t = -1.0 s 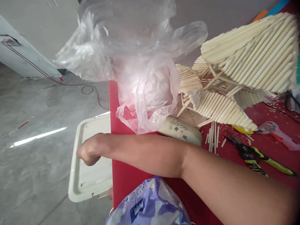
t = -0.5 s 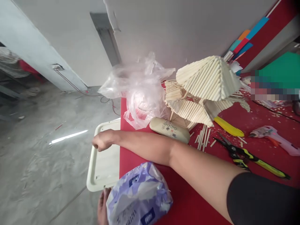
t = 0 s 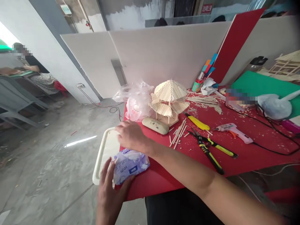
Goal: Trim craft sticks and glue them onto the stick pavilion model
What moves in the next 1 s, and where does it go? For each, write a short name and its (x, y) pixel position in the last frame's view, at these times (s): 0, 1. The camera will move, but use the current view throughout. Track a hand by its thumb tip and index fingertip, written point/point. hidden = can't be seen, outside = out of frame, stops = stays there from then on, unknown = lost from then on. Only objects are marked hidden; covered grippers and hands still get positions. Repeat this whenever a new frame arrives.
beige glasses case: (155, 126) (103, 139)
right hand: (118, 133)/(116, 133) (106, 151)/(105, 134)

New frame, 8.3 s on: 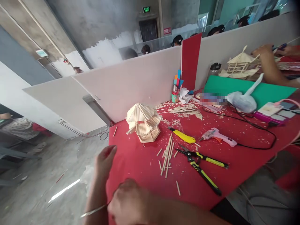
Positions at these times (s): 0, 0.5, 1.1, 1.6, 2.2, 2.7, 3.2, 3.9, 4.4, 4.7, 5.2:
stick pavilion model: (143, 122) (143, 122) (143, 122) (143, 122) (143, 122) (143, 122) (143, 121) (143, 122) (143, 123) (143, 123) (145, 128)
black and yellow cutting pliers: (196, 161) (196, 161) (189, 153) (198, 155) (198, 160) stops
yellow utility knife: (183, 136) (183, 136) (183, 136) (183, 136) (183, 136) (180, 131) (182, 132) (186, 133) stops
pink hot glue gun: (217, 136) (217, 136) (217, 136) (217, 136) (207, 125) stops
left hand: (117, 146)/(116, 146) (138, 142)/(133, 141) (145, 142)/(145, 142) (148, 143)/(142, 137) (148, 143)/(144, 137) (148, 144)/(145, 139) (148, 143)/(148, 142) (150, 143)/(151, 147) (148, 144)/(147, 140) (152, 145)/(152, 139) (151, 151)/(154, 145)
right hand: (114, 215)/(119, 211) (190, 155)/(185, 147) (195, 163)/(187, 155) (203, 155)/(199, 149) (218, 131)/(215, 126) (178, 129)/(175, 129) (179, 134)/(178, 136) (176, 143)/(177, 146) (176, 144)/(176, 147) stops

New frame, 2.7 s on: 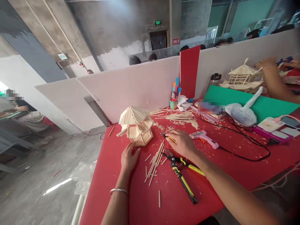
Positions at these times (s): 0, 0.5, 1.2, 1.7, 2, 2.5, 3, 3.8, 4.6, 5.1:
stick pavilion model: (136, 125) (136, 125) (135, 126) (135, 127) (135, 127) (136, 132) stops
short wooden craft stick: (148, 157) (148, 157) (148, 157) (148, 157) (148, 157) (148, 157) (148, 157) (150, 155) (145, 152) (142, 154)
left hand: (138, 148)/(137, 143) (138, 148)/(139, 147) (140, 148)/(141, 152) (138, 148)/(138, 145) (141, 150)/(143, 144) (139, 156)/(144, 150) (143, 160)/(145, 161) (149, 157)/(147, 161) (150, 155)/(150, 157) (147, 157)/(147, 159)
right hand: (169, 137)/(165, 136) (169, 142)/(168, 144) (165, 150)/(166, 154) (165, 152)/(165, 155) (165, 153)/(164, 154) (165, 153)/(165, 155) (165, 154)/(167, 157) (164, 154)/(166, 157) (164, 154)/(162, 154) (144, 155)/(144, 156)

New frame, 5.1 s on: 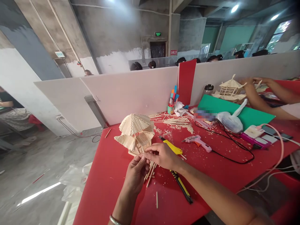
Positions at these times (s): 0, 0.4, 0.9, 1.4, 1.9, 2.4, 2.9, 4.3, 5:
short wooden craft stick: (142, 154) (147, 157) (146, 154) (141, 148) (139, 143) (139, 143) (139, 143) (146, 150) (150, 151)
left hand: (147, 157)/(147, 159) (145, 156)/(149, 156) (145, 155)/(147, 158) (143, 148)/(144, 156) (143, 146)/(144, 154) (143, 145)/(145, 151) (145, 147)/(144, 154) (151, 154)/(145, 153) (153, 155)/(151, 152)
right hand: (145, 155)/(144, 156) (145, 152)/(144, 154) (148, 151)/(145, 154) (149, 153)/(143, 147) (149, 159)/(141, 142) (149, 158)/(141, 141) (149, 159)/(141, 141) (148, 151)/(146, 157) (153, 144)/(151, 152)

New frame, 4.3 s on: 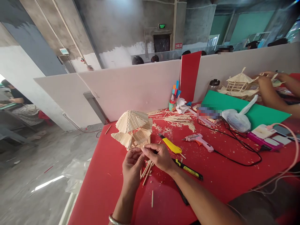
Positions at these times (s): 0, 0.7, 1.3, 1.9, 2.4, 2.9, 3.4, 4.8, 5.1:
black and yellow cutting pliers: (182, 167) (182, 167) (182, 167) (180, 173) (167, 172) (160, 168) (159, 167) (169, 169) (171, 171)
short wooden craft stick: (142, 149) (146, 150) (148, 154) (149, 152) (148, 152) stops
left hand: (146, 153)/(141, 151) (148, 154)/(148, 151) (150, 156)/(149, 156) (151, 156)/(150, 154) (151, 156)/(149, 152) (152, 157)/(151, 155) (152, 158)/(151, 155) (148, 155)/(148, 152) (148, 155)/(148, 151)
right hand: (143, 150)/(141, 155) (149, 143)/(147, 150) (176, 184)/(178, 162) (182, 180)/(178, 160) (169, 189)/(166, 160) (165, 182)/(165, 156) (164, 183)/(164, 157) (177, 188)/(172, 161) (178, 191)/(174, 161)

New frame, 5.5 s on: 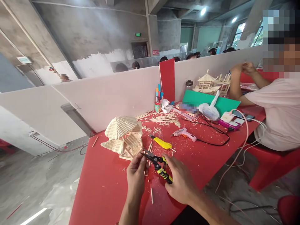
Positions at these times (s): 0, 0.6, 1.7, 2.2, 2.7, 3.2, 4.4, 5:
black and yellow cutting pliers: (159, 166) (166, 164) (163, 166) stops
yellow utility knife: (162, 142) (162, 142) (155, 151) (155, 151) (155, 151) (154, 151) (152, 152) (151, 152)
left hand: (146, 157)/(146, 155) (145, 156)/(143, 154) (140, 154)/(140, 155) (140, 155)/(140, 154) (140, 155)/(141, 152) (141, 155)/(141, 152) (142, 156)/(139, 155) (143, 155)/(142, 157)
right hand: (169, 180)/(162, 155) (173, 174)/(169, 153) (154, 156)/(150, 149) (154, 156)/(150, 149) (154, 156)/(150, 149) (153, 156)/(150, 149) (151, 158)/(148, 149) (151, 159)/(148, 150)

